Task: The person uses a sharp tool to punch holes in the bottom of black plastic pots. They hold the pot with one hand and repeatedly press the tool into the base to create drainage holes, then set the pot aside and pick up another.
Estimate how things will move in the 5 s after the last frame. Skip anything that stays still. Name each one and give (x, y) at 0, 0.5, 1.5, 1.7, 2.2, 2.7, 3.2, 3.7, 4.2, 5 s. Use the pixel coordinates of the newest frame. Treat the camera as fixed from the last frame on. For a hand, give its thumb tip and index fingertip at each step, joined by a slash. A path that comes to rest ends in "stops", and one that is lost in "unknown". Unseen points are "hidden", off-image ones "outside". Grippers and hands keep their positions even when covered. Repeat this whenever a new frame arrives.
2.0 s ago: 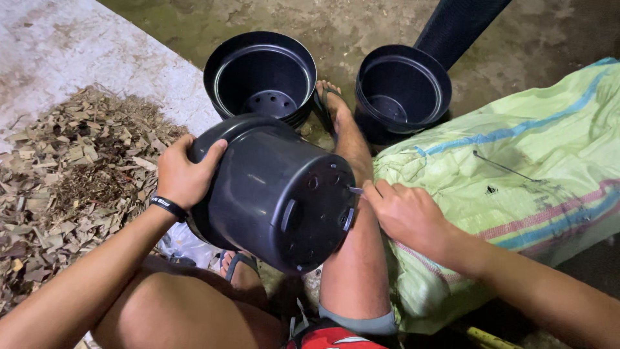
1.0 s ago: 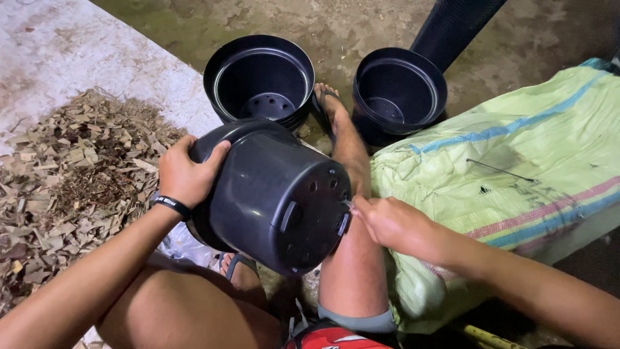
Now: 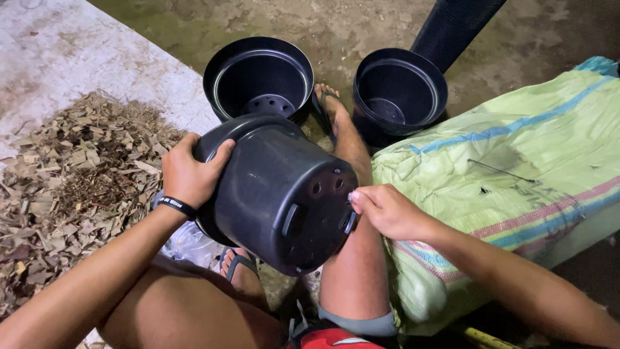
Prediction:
small metal knife: (354, 198) (360, 204) (359, 198) (366, 208) (361, 212) (352, 213) (356, 215) (355, 215) (349, 208) (359, 218)
right hand: (353, 195)/(362, 209) (360, 210)/(361, 210) (366, 202)/(365, 206) (377, 218)/(376, 209) (373, 223)/(371, 208) (381, 228)/(354, 204) (385, 228)/(358, 208) (379, 231)/(358, 207) (381, 222)/(356, 199) (367, 225)/(373, 223)

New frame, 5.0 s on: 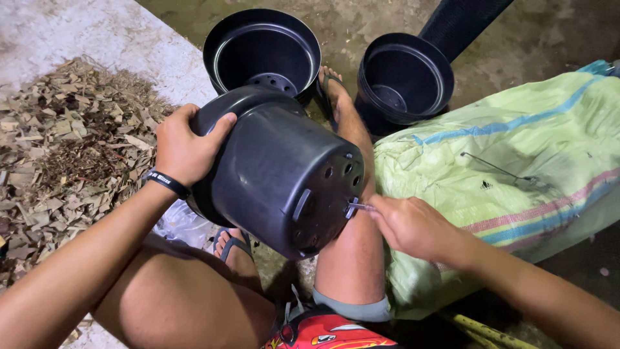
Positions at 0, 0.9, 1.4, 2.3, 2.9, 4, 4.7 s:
small metal knife: (365, 207) (361, 204) (356, 204) (350, 217) (354, 212) (356, 205) (361, 211)
right hand: (373, 215)/(379, 213) (366, 207)/(363, 206) (367, 216)/(369, 211) (357, 224)/(358, 224) (374, 226)/(373, 219) (370, 212)/(362, 191) (369, 219)/(373, 221)

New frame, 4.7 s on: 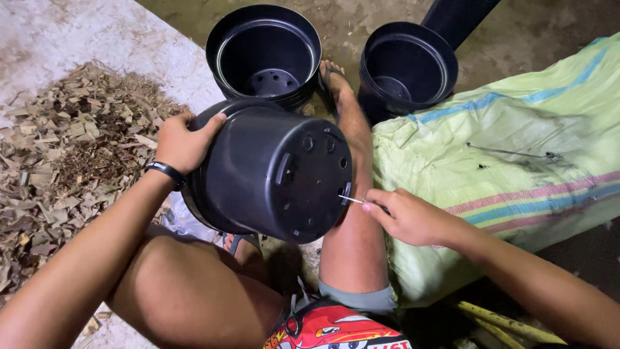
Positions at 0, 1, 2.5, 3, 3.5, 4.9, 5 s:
black plastic pot: (265, 170) (273, 147) (264, 168) stops
small metal knife: (359, 202) (381, 147) (367, 158) (360, 165) (356, 173) (353, 175) (356, 170)
left hand: (222, 117)/(199, 129) (193, 118)/(189, 124) (257, 208)/(280, 126) (260, 208)/(280, 131) (276, 222)/(289, 147) (280, 229)/(291, 154) (280, 228)/(290, 153)
right hand: (367, 209)/(372, 211) (347, 158)/(360, 135) (376, 170)/(377, 158) (370, 177)/(365, 160) (367, 176)/(371, 181) (361, 179)/(370, 182) (362, 171)/(372, 181)

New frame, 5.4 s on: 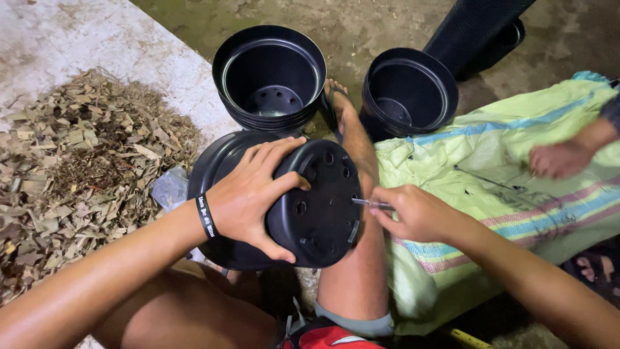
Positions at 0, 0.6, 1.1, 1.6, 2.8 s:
small metal knife: (369, 204) (360, 197) (358, 194) (358, 195) (360, 204)
right hand: (376, 213)/(376, 208) (381, 200)/(365, 183) (379, 196)/(361, 181) (363, 198)/(369, 202) (364, 199)/(367, 216)

